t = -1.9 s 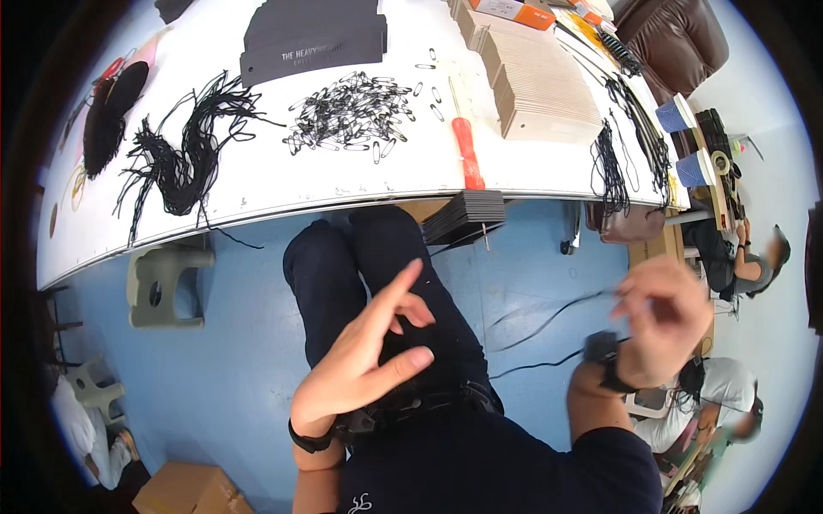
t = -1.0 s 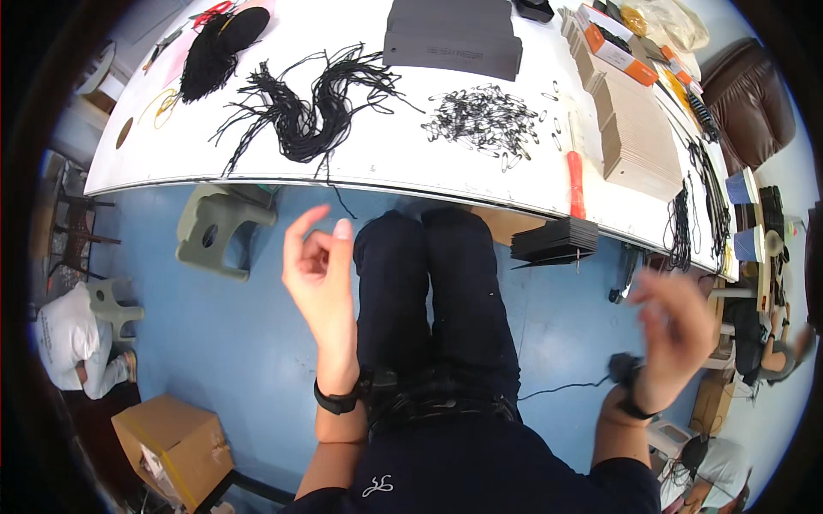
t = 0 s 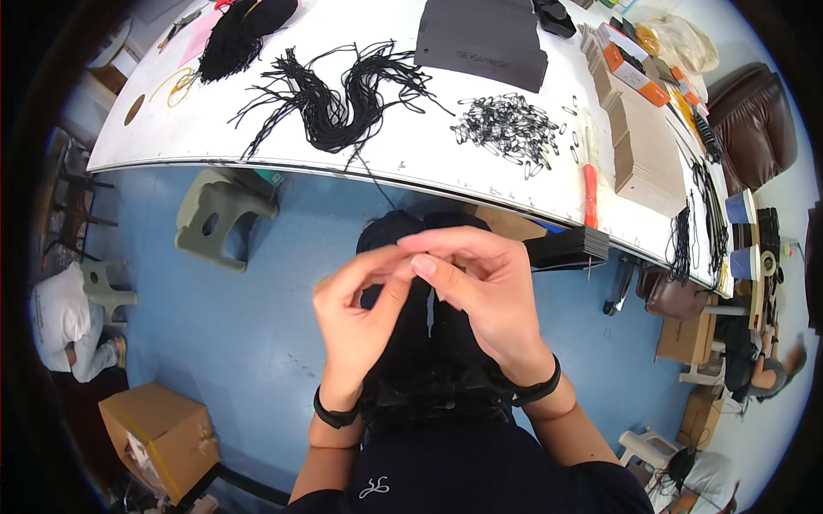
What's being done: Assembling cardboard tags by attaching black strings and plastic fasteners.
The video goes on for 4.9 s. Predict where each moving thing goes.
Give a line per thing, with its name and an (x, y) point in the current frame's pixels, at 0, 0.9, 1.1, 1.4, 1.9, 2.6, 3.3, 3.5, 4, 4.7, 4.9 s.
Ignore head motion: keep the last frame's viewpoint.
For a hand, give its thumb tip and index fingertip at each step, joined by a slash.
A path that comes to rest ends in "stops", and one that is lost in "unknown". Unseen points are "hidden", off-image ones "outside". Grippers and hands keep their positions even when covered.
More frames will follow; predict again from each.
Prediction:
black string: (390, 203) (411, 258) (405, 268) (454, 280) (443, 265) (448, 279) (451, 294) (454, 296) (452, 296) (421, 296) (421, 277)
left hand: (409, 268)/(405, 251) (378, 201)/(384, 193) (383, 225)/(391, 215) (439, 311)/(442, 298) (440, 272)/(451, 262) (438, 278)/(449, 282) (438, 297)/(442, 316) (441, 302)/(443, 318) (449, 300)/(440, 314) (446, 289)/(442, 284) (444, 266)/(440, 264)
right hand: (422, 264)/(406, 243) (439, 333)/(429, 324) (446, 334)/(438, 312) (466, 279)/(440, 271) (455, 277)/(457, 277) (460, 299)/(469, 274) (456, 298)/(458, 281) (457, 304)/(454, 277) (454, 304)/(451, 280) (485, 268)/(489, 257) (560, 191)/(571, 185)

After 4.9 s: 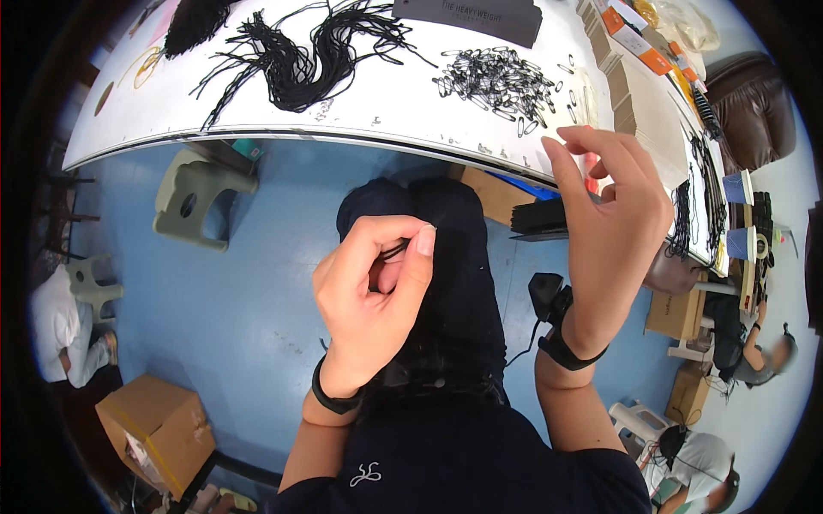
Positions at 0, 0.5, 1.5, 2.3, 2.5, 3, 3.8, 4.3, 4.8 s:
black string: (393, 251) (388, 244) (421, 243) (422, 246) (414, 243) (418, 264) (455, 269) (451, 282) (450, 281)
black safety pin: (532, 127) (528, 119) (470, 215) (471, 227) (467, 236) (470, 270) (458, 270) hidden hidden
left hand: (423, 236)/(418, 234) (425, 229)/(416, 226) (448, 234)/(446, 226) (452, 239)/(448, 232) (449, 239)/(447, 227) (451, 268)/(454, 253) (444, 263)/(451, 266) (443, 289)/(443, 278) (440, 288)/(442, 282)
right hand: (553, 152)/(566, 145) (542, 118)/(549, 116) (480, 224)/(518, 225) (473, 249)/(505, 243) (465, 262)/(494, 254) (469, 265)/(475, 246) (462, 289)/(453, 285) (463, 295)/(457, 281) (457, 296)/(453, 281)

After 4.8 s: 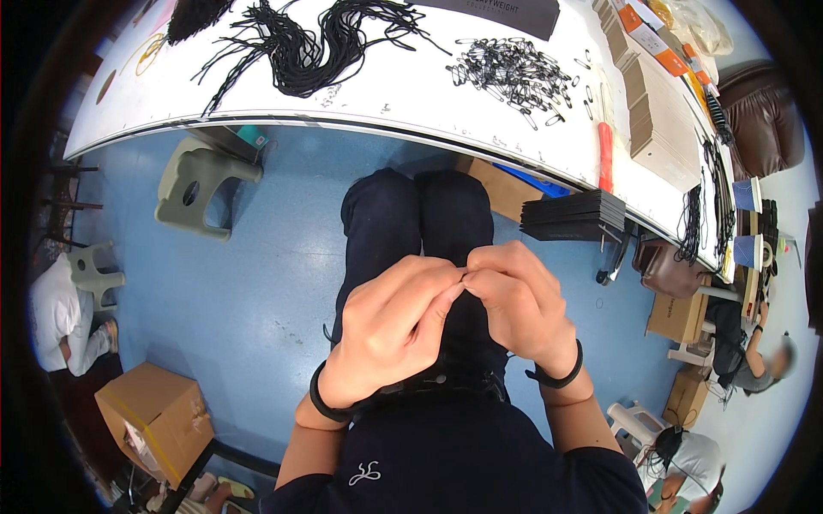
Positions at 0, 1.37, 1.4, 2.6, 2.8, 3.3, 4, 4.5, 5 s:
black string: (463, 276) (432, 273) (432, 272) (470, 254) (430, 260) (448, 261) (468, 262) (471, 262) (469, 283)
left hand: (452, 283)/(455, 276) (451, 286)/(453, 281) (450, 284)/(453, 279) (453, 261)/(460, 251) (455, 258)/(455, 245) (456, 271)/(464, 253) (450, 269)/(461, 253) (452, 267)/(463, 251) (445, 280)/(459, 269)
right hand: (469, 292)/(467, 276) (469, 278)/(471, 263) (470, 279)/(471, 263) (472, 256)/(482, 243) (471, 261)/(477, 241) (475, 272)/(474, 252) (471, 270)/(473, 255) (475, 274)/(476, 259) (476, 283)/(474, 274)

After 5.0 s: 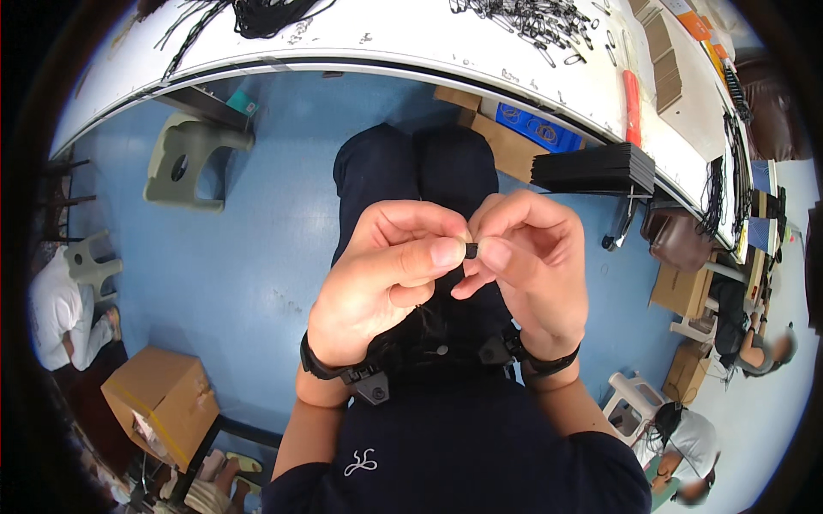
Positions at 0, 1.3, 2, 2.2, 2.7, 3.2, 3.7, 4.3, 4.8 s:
black string: (469, 251) (478, 253) (476, 253) (483, 255) (479, 253) (483, 255) (454, 252) (439, 249) (430, 246)
left hand: (441, 247)/(458, 233) (448, 262)/(460, 235) (450, 265)/(461, 238) (456, 259)/(475, 241) (455, 252)/(469, 236) (459, 254)/(473, 239) (460, 271)/(476, 240) (462, 253)/(469, 236) (471, 242)/(472, 227)
right hand: (478, 251)/(476, 240) (476, 270)/(502, 258) (474, 266)/(489, 250) (487, 258)/(490, 237) (481, 289)/(502, 242) (475, 272)/(498, 251) (483, 267)/(503, 246) (485, 260)/(504, 238) (489, 247)/(502, 229)

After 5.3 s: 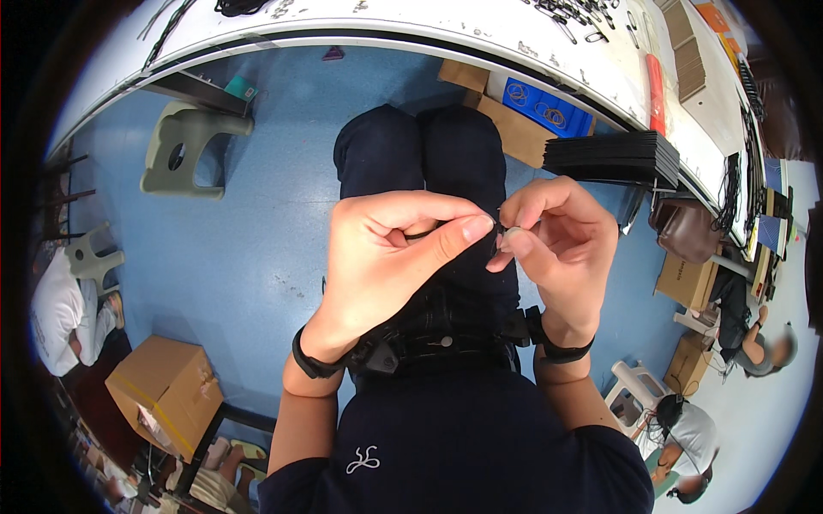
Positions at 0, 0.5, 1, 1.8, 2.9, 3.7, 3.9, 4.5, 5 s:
black string: (432, 230) (418, 224) (424, 234) (762, 207) hidden hidden hidden hidden hidden
black safety pin: (498, 236) (472, 232) (492, 252) hidden hidden hidden hidden hidden hidden
black string: hidden hidden hidden hidden hidden hidden hidden outside (373, 16)
left hand: (476, 225)/(475, 216) (456, 222)/(463, 205) (461, 239)/(470, 224) (482, 278)/(508, 231) (278, 6)/outside outside unknown
right hand: (498, 244)/(510, 219) (485, 234)/(500, 184) (493, 237)/(504, 226) (777, 185)/(771, 190) (474, 231)/(476, 201) (471, 232)/(472, 197) (457, 228)/(463, 174) (439, 218)/(432, 161) (359, 98)/(344, 9)

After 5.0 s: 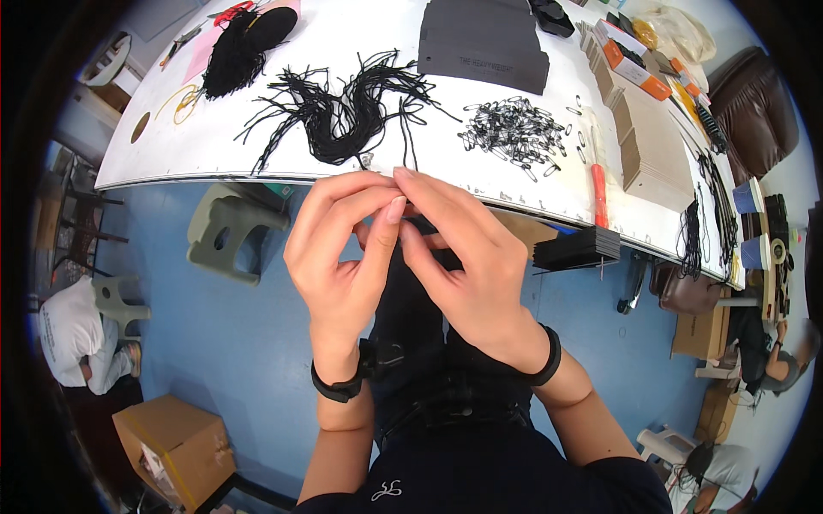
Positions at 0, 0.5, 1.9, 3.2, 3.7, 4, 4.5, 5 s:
black string: (403, 157) (406, 176) (457, 295) (484, 253) (473, 272) (472, 278) (466, 284) (463, 288)
black string: (413, 164) (402, 184) (401, 215) stops
left hand: (395, 200)/(391, 190) (388, 195)/(379, 164) (404, 196)/(453, 213) (462, 266)/(481, 267) (474, 294)/(479, 279) (461, 285)/(477, 267) (459, 295)/(468, 283) (454, 290)/(464, 278)
right hand: (412, 228)/(406, 177) (432, 189)/(435, 175) (501, 364)/(502, 364) (488, 279)/(497, 271) (479, 288)/(488, 280) (484, 290)/(489, 283) (477, 301)/(482, 292) (476, 301)/(482, 296)

